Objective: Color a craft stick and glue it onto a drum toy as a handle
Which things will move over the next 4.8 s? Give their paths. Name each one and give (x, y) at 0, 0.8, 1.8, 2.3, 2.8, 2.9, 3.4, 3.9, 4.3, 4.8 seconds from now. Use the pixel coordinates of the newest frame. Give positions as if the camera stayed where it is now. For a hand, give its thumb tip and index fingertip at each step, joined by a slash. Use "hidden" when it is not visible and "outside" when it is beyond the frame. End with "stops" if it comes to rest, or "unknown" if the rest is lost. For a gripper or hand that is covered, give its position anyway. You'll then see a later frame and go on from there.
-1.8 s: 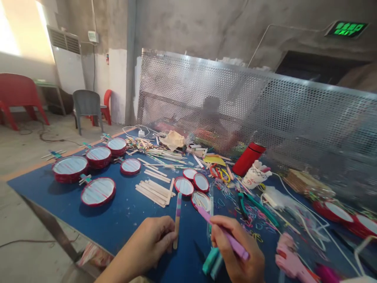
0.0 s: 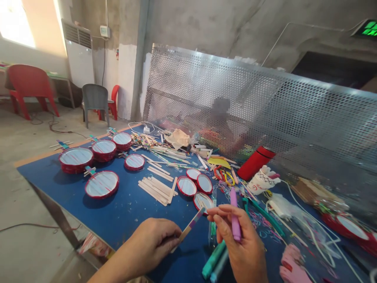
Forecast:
colored wooden craft stick: (188, 229) (178, 213) (171, 208) (173, 207) (178, 206) (176, 205) (178, 205) (189, 221) (184, 213) (181, 217)
purple marker: (235, 215) (249, 223) (215, 231) (195, 239) (196, 253) stops
pink hot glue gun: (293, 266) (293, 266) (293, 266) (293, 266) outside (302, 280) (297, 273) (340, 280) (273, 267) (223, 258)
left hand: (179, 237)/(183, 249) (174, 221)/(170, 237) (176, 217)/(174, 223) (175, 221)/(175, 222) (174, 219)/(174, 228) (175, 219)/(175, 228) (173, 220)/(177, 227) (174, 224)/(175, 236) (174, 226)/(178, 232) (174, 228)/(176, 232)
right hand: (217, 217)/(218, 211) (249, 225)/(239, 207) (212, 226)/(205, 216) (203, 235)/(192, 222) outside outside outside/(307, 278) (311, 278)/(306, 271) (256, 276)/(249, 268) (213, 269)/(214, 279)

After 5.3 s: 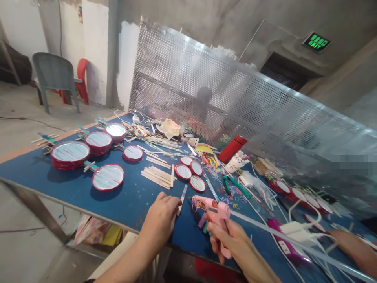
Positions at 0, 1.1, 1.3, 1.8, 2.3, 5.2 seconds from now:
left hand: (176, 204)/(182, 208) (188, 221)/(184, 224) (190, 223)/(186, 226) (190, 223)/(184, 228) (190, 223)/(185, 228) (182, 218)/(179, 219)
right hand: (207, 218)/(203, 218) (201, 217)/(199, 210) (201, 216)/(202, 206) (200, 217)/(200, 210) unknown

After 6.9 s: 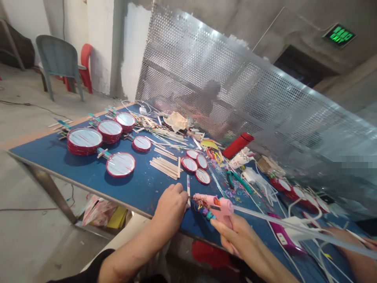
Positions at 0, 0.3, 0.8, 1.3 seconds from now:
right hand: (209, 214)/(203, 200) (211, 215)/(205, 201) (211, 219)/(206, 204) (212, 222)/(205, 208)

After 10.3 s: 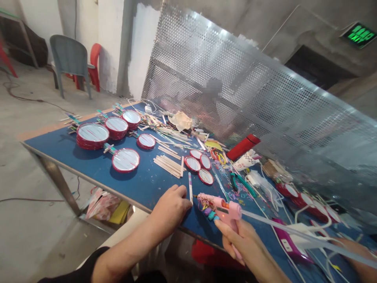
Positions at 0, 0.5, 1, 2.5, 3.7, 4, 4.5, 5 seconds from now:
pink hot glue gun: (226, 210) (232, 208) (269, 214) (262, 226) stops
left hand: (189, 203)/(189, 210) (189, 202)/(189, 209) (186, 198)/(188, 206) (178, 183)/(178, 186) (172, 188)/(182, 189) (172, 189)/(182, 188) (182, 204)/(192, 203) (190, 232)/(196, 205)
right hand: (213, 214)/(207, 205) (219, 214)/(233, 248) (260, 220)/(265, 228) (233, 200)/(231, 204) (201, 200)/(194, 204) (200, 201)/(191, 203) (227, 190)/(223, 194) (210, 219)/(203, 207)

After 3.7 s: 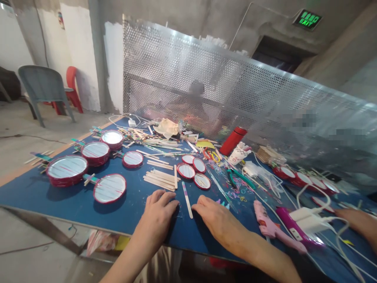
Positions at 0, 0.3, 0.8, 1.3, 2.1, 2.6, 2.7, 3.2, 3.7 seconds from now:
purple marker: (219, 202) (219, 202) (219, 202) (210, 220) (214, 212) (214, 212) (214, 212) (214, 212) hidden
small red-rimmed drum: (186, 171) (186, 171) (186, 171) (186, 171) (186, 171) (186, 171) (185, 171) (188, 171) (194, 208)
teal green marker: (223, 204) (223, 204) (223, 204) (214, 224) (220, 212) (220, 212) (220, 212) (220, 212) hidden
left hand: (169, 207)/(180, 204) (169, 207)/(180, 204) (181, 223)/(192, 219) (195, 257)/(196, 221) (168, 198)/(169, 202) (174, 218)/(176, 219) (176, 219)/(176, 219) (178, 215)/(176, 216) (173, 216)/(183, 201)
right hand: (202, 211)/(195, 218) (201, 213)/(192, 219) (226, 194)/(223, 198) (214, 230)/(205, 219) (223, 178)/(232, 190) (199, 177)/(199, 172) (190, 178)/(190, 167) (185, 179)/(186, 163) (195, 220)/(191, 189)

